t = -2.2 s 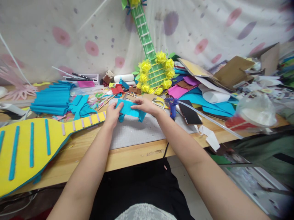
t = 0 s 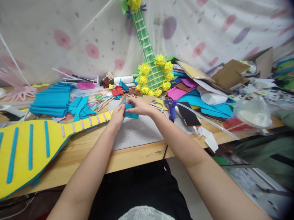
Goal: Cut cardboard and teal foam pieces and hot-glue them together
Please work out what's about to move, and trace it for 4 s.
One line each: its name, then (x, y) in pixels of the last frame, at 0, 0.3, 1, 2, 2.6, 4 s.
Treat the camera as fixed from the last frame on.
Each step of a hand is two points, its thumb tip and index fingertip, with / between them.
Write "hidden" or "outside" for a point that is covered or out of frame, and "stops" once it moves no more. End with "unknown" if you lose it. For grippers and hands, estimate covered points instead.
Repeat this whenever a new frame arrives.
cardboard piece with teal covering: (130, 111) (129, 109) (127, 108) (111, 107) (115, 116) (125, 117)
blue hot glue gun: (171, 107) (171, 107) (171, 107) (171, 107) (172, 106) (135, 96)
yellow and teal craft guitar: (30, 147) (30, 147) (30, 147) (30, 147) (30, 147) (1, 161)
right hand: (127, 110)/(126, 106) (130, 109)/(130, 103) (132, 104)/(134, 102) (154, 111)/(154, 113) (168, 110)/(173, 109) (136, 100)/(135, 99)

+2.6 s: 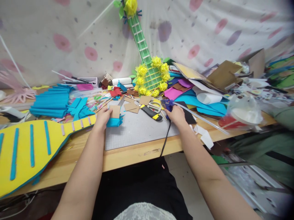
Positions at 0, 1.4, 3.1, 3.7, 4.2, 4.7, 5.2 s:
cardboard piece with teal covering: (114, 116) (123, 116) hidden (123, 116) stops
blue hot glue gun: (168, 106) (131, 96) (136, 104) (134, 103) (132, 104) stops
yellow and teal craft guitar: (31, 145) (9, 152) (29, 147) stops
left hand: (113, 109)/(112, 109) (143, 83)/(144, 81) unknown
right hand: (165, 109)/(170, 108) (134, 100)/(133, 99) (136, 108)/(138, 109) (133, 108)/(137, 109) (132, 109)/(135, 110) (132, 108)/(135, 108) (132, 109)/(133, 108)

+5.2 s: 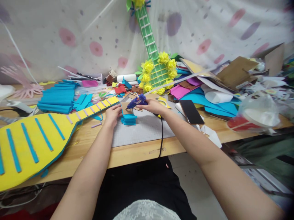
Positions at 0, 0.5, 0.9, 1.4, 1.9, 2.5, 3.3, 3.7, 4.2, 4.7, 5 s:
blue hot glue gun: (138, 101) (136, 103) (136, 103) (136, 100) (137, 96) (136, 102) (136, 97) (137, 96) (139, 95) (143, 96) (145, 96)
right hand: (137, 107)/(137, 106) (135, 109)/(137, 108) (135, 109)/(137, 110) (135, 105)/(137, 105) (135, 100)/(136, 99) (135, 107)/(137, 106) (135, 102)/(135, 100) (135, 100)/(136, 98) (137, 100)/(140, 97) (141, 100)/(145, 99) (143, 100)/(146, 100)

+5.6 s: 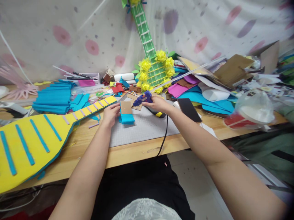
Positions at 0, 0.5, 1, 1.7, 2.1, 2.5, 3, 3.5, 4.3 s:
blue hot glue gun: (143, 98) (143, 101) (140, 101) (133, 101) (139, 96) (143, 93) (141, 95) (135, 95) (142, 99)
right hand: (142, 103)/(144, 101) (142, 106)/(145, 105) (139, 107)/(142, 106) (132, 107)/(134, 105) (138, 101)/(141, 100) (142, 98)/(145, 99) (139, 100)/(142, 99) (133, 101)/(134, 98) (141, 103)/(142, 101)

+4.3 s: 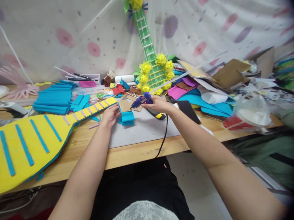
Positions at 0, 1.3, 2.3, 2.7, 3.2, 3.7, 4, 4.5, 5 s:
blue hot glue gun: (142, 100) (170, 98) (170, 102) stops
left hand: (120, 107)/(120, 103) (120, 108)/(120, 105) (121, 108)/(122, 105) (121, 108)/(122, 104) (124, 109)/(124, 105) (124, 107)/(124, 105) (126, 107)/(125, 104) (127, 108)/(126, 106) (130, 112)/(131, 105)
right hand: (142, 105)/(142, 103) (167, 101)/(169, 100) (169, 111)/(173, 111) (140, 111)/(134, 103) (134, 110)/(132, 110) (135, 109)/(135, 109) (136, 108)/(137, 107) (136, 106)/(139, 104) (137, 105)/(139, 103)

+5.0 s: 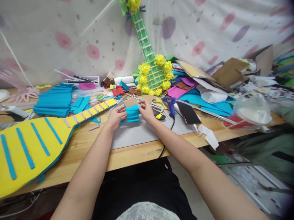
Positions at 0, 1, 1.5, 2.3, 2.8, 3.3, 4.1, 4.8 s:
cardboard piece with teal covering: (132, 111) (126, 110) (123, 111) (124, 112) (116, 111) (110, 108) (113, 106) (107, 104)
small brown cardboard rectangle: hidden hidden hidden hidden hidden (131, 106) (132, 93) (122, 111)
small brown cardboard rectangle: (137, 109) (137, 109) (137, 109) (137, 109) (137, 109) (137, 109) (137, 109) (130, 95)
left hand: (130, 113)/(131, 106) (127, 106)/(127, 105) (123, 104)/(122, 105) (125, 106)/(123, 108) (118, 105)/(115, 105) (108, 101)/(106, 104) (110, 100)/(108, 101) (100, 100)/(101, 103)
right hand: (137, 106)/(139, 104) (132, 112)/(134, 106) (128, 115)/(131, 109) (125, 107)/(130, 106) (116, 104)/(120, 106) (134, 111)/(130, 102) (131, 99)/(131, 90) (133, 102)/(133, 102)

